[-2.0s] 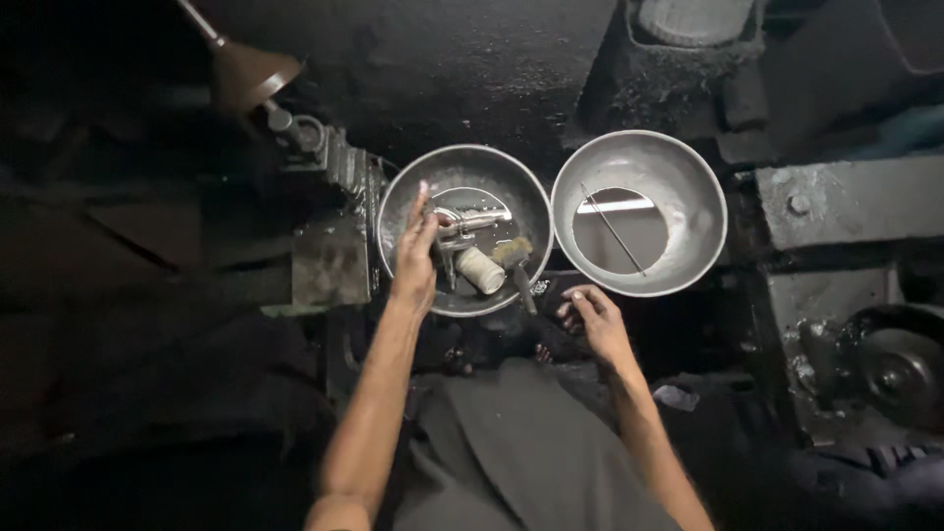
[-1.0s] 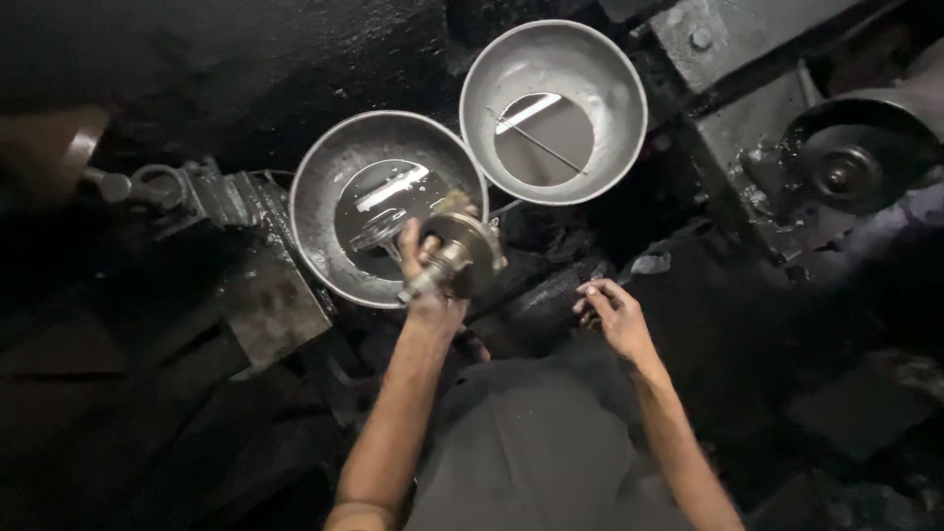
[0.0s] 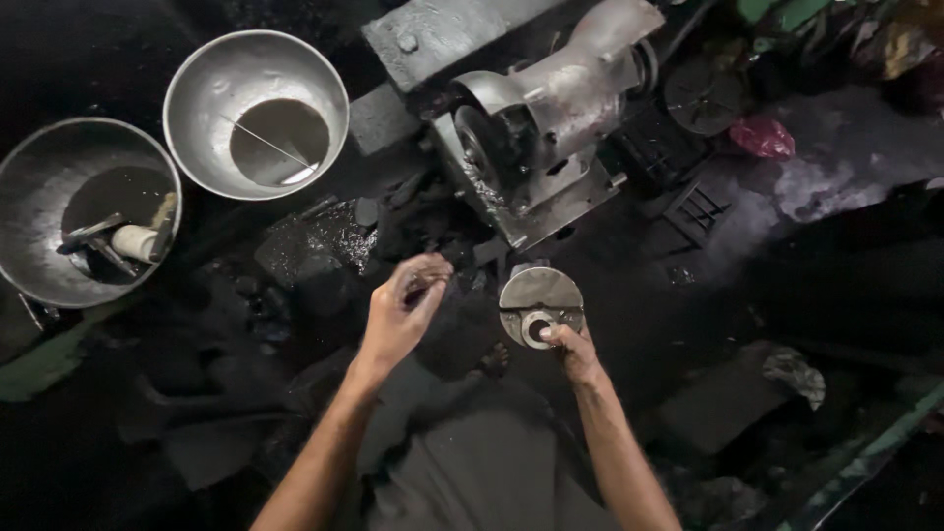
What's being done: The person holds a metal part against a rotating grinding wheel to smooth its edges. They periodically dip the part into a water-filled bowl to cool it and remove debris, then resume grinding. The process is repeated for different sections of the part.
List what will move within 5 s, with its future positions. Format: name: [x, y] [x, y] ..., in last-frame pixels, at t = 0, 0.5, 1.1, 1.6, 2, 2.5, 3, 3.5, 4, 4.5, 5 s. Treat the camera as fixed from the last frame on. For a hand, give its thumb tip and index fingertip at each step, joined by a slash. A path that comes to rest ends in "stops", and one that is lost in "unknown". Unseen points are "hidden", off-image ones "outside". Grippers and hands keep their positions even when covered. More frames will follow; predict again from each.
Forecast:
metal disc with shaft: [540, 307] [506, 274] [452, 262] [488, 275] [473, 231] [483, 230] [514, 245] [555, 268] [501, 227] [478, 219] [452, 230]
left hand: [442, 289]/[437, 264] [521, 291]/[481, 231] [442, 230]/[422, 194] [409, 225]/[420, 226] [419, 233]/[464, 224] [470, 235]/[478, 204] [500, 239]/[513, 225] [518, 287]/[555, 242] [500, 228]/[504, 222] [460, 223]/[466, 201] [432, 240]/[436, 207]
right hand: [551, 331]/[542, 303] [504, 311]/[502, 290] [440, 288]/[460, 251] [486, 298]/[493, 268] [484, 257]/[470, 241] [508, 248]/[486, 248] [537, 255]/[511, 251] [557, 303]/[556, 266] [525, 236]/[502, 241] [494, 243]/[472, 248] [464, 263]/[446, 264]

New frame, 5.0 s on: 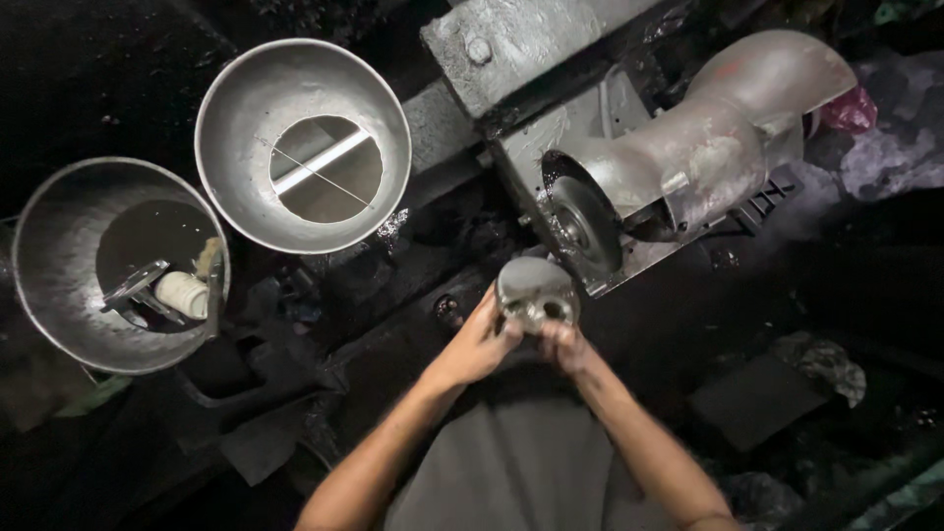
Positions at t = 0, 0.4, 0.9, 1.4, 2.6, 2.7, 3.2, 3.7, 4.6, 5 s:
metal disc with shaft: [537, 295] [559, 278] [586, 281] [660, 323] [590, 291] [598, 291] [630, 324] [594, 278] [606, 294] [607, 358]
left hand: [526, 328]/[525, 276] [555, 295]/[552, 257] [583, 291]/[584, 259] [618, 334]/[636, 309] [581, 319]/[584, 276] [589, 320]/[595, 287] [591, 347]/[620, 311] [557, 293]/[570, 277] [577, 307]/[590, 292] [549, 368]/[608, 311]
right hand: [544, 326]/[518, 315] [572, 289]/[544, 288] [603, 289]/[570, 281] [636, 346]/[638, 320] [586, 308]/[570, 309] [597, 318]/[578, 310] [597, 355]/[602, 330] [567, 298]/[565, 279] [585, 316]/[580, 298] [631, 408]/[619, 365]

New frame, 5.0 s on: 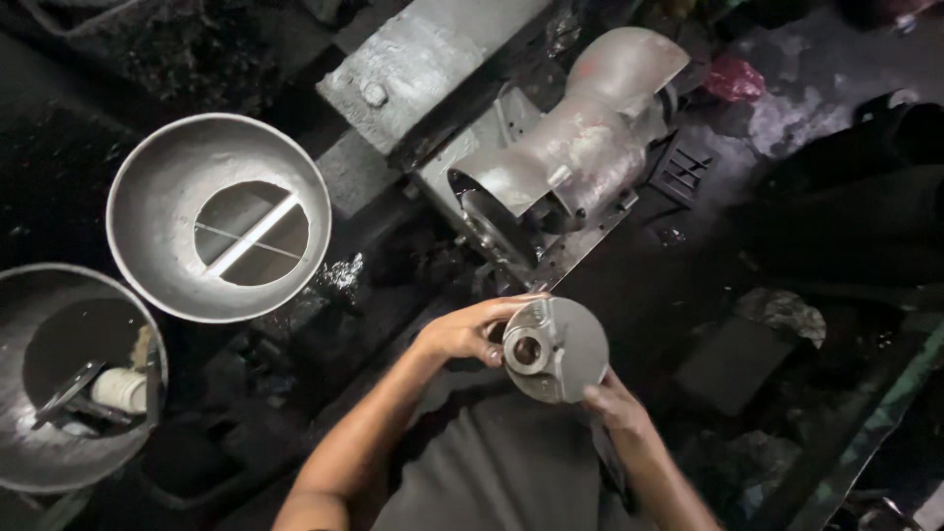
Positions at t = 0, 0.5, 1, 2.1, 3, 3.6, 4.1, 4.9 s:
metal disc with shaft: [556, 350] [522, 286] [555, 313] [566, 290] [575, 286] [547, 309] [535, 285] [601, 317]
left hand: [501, 372]/[546, 304] [503, 282]/[524, 265] [537, 323]/[545, 284] [538, 302]/[546, 287] [538, 303]/[545, 294] [514, 335]/[520, 320] [503, 294]/[520, 287] [547, 320]/[561, 302]
right hand: [589, 392]/[575, 354] [552, 288]/[524, 292] [571, 334]/[536, 316] [548, 323]/[568, 267] [567, 322]/[564, 272] [558, 338]/[543, 316] [556, 286]/[528, 289] [595, 351]/[602, 299]

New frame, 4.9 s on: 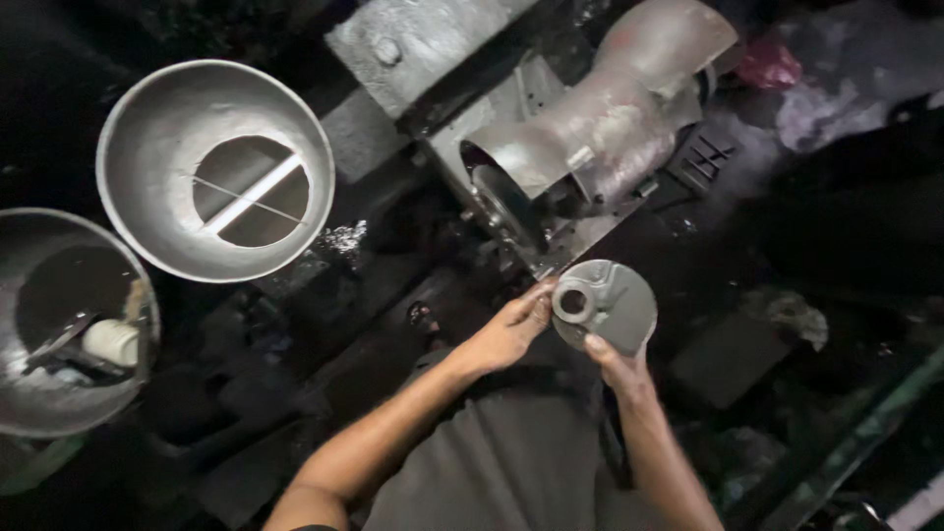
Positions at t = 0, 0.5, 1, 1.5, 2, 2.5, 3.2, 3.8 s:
metal disc with shaft: [603, 308] [568, 275] [572, 285] [527, 347] [532, 260] [529, 258] [537, 351] [775, 339]
left hand: [547, 307]/[563, 289] [544, 287]/[544, 272] [536, 277]/[547, 272] [496, 374]/[531, 313] [509, 284]/[508, 268] [516, 281]/[505, 269] [508, 392]/[522, 332] [800, 360]/[800, 321]
right hand: [594, 343]/[607, 289] [552, 304]/[564, 248] [549, 314]/[563, 271] [563, 290]/[502, 340] [570, 247]/[545, 275] [564, 241]/[550, 275] [571, 372]/[559, 375] [765, 348]/[750, 325]

